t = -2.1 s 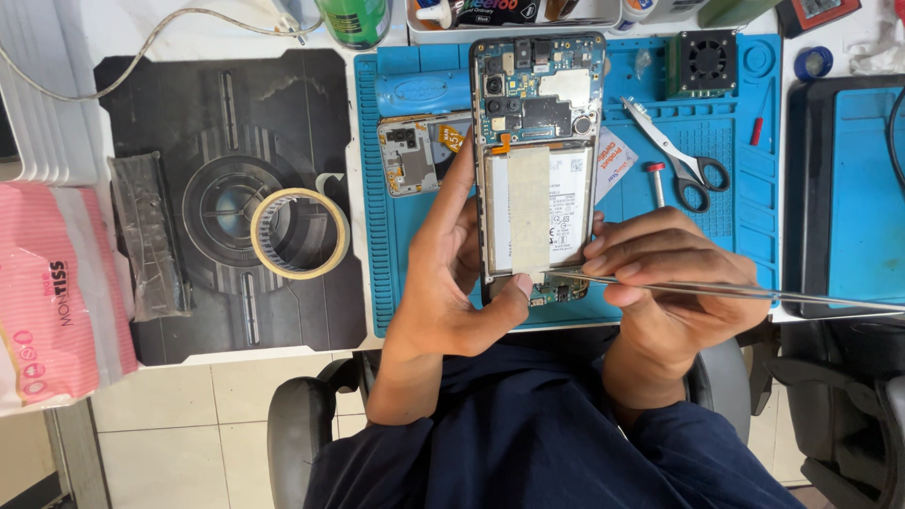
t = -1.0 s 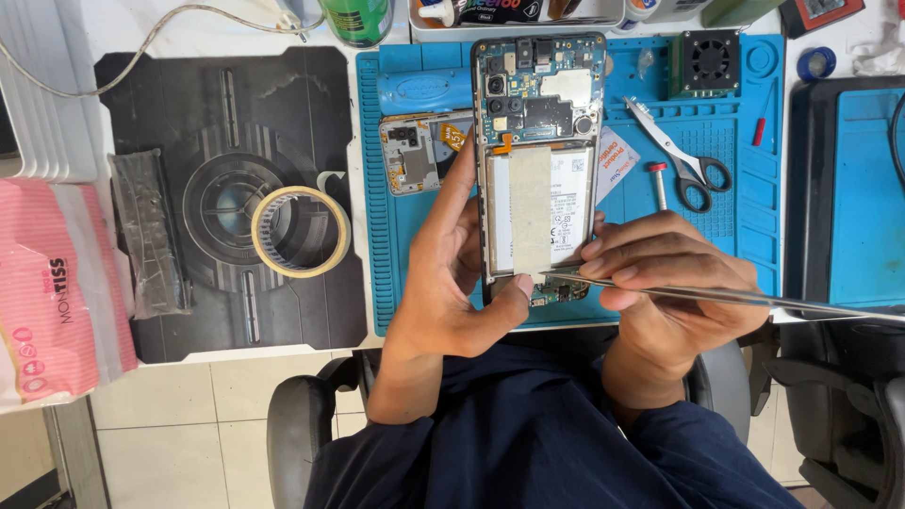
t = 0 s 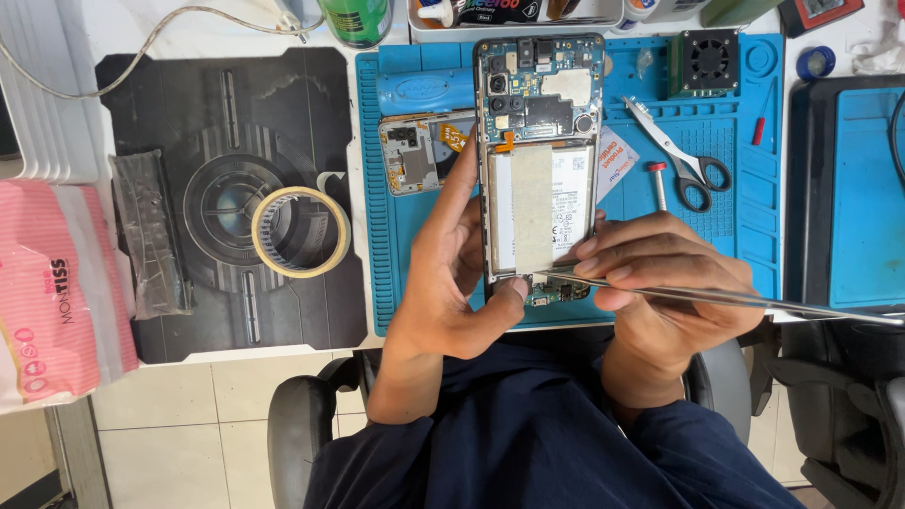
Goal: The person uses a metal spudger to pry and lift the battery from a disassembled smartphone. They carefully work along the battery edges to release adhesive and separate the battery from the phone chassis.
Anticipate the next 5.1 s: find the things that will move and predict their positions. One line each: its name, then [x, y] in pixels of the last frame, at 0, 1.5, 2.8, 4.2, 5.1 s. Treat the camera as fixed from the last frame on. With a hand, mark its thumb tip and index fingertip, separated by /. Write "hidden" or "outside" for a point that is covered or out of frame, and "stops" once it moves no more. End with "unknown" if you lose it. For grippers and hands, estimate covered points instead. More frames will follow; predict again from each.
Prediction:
right hand: [593, 290]/[617, 268] [583, 284]/[609, 270] [619, 289]/[644, 264] stops

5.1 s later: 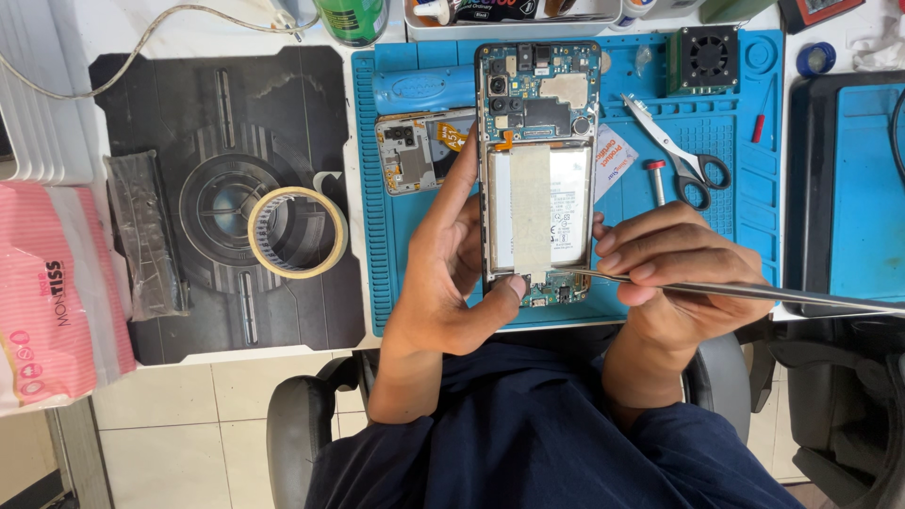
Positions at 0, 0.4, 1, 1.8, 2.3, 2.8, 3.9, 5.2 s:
long metal tweezer-like spudger: [734, 290] [734, 285] [734, 276] [734, 268] [737, 274] [718, 308] [714, 322] [683, 359]
right hand: [622, 290]/[642, 263] [623, 287]/[646, 262] [626, 283]/[640, 256] [627, 282]/[641, 254] [627, 281]/[642, 257] [618, 309]/[639, 280] [617, 311]/[638, 288] [588, 328]/[619, 312]

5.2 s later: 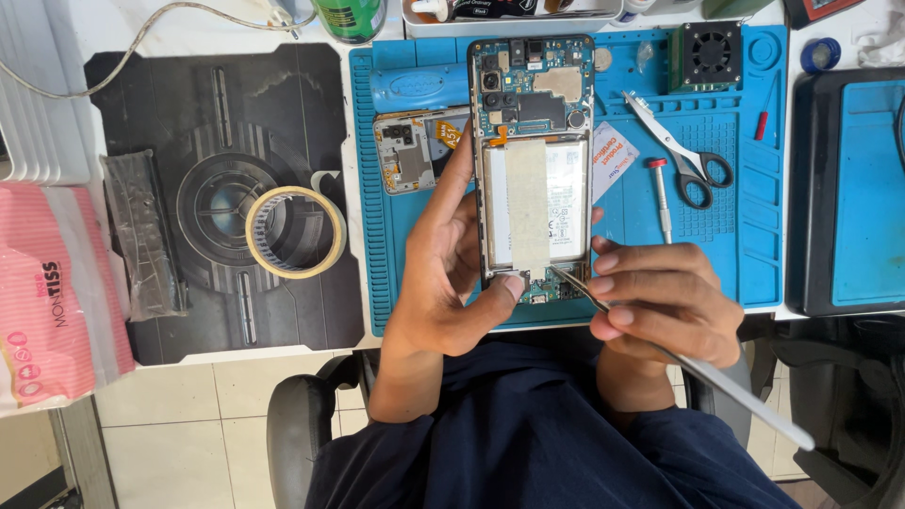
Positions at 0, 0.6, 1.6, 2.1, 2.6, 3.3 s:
opened smartphone with exposed battery: [533, 170] [533, 170] [534, 170] [533, 170] [529, 167] [521, 156]
long metal tweezer-like spudger: [683, 358] [665, 378] [670, 382] [670, 377] [650, 393] [629, 392]
left hand: [512, 280]/[481, 129] [512, 281]/[479, 129] [518, 272]/[477, 132] [519, 271]/[477, 132] [519, 269]/[473, 129] [523, 261]/[459, 129]
right hand: [588, 327]/[619, 310] [572, 330]/[600, 321] [579, 335]/[604, 321] [575, 330]/[604, 318] [560, 328]/[587, 319] [545, 323]/[568, 319]

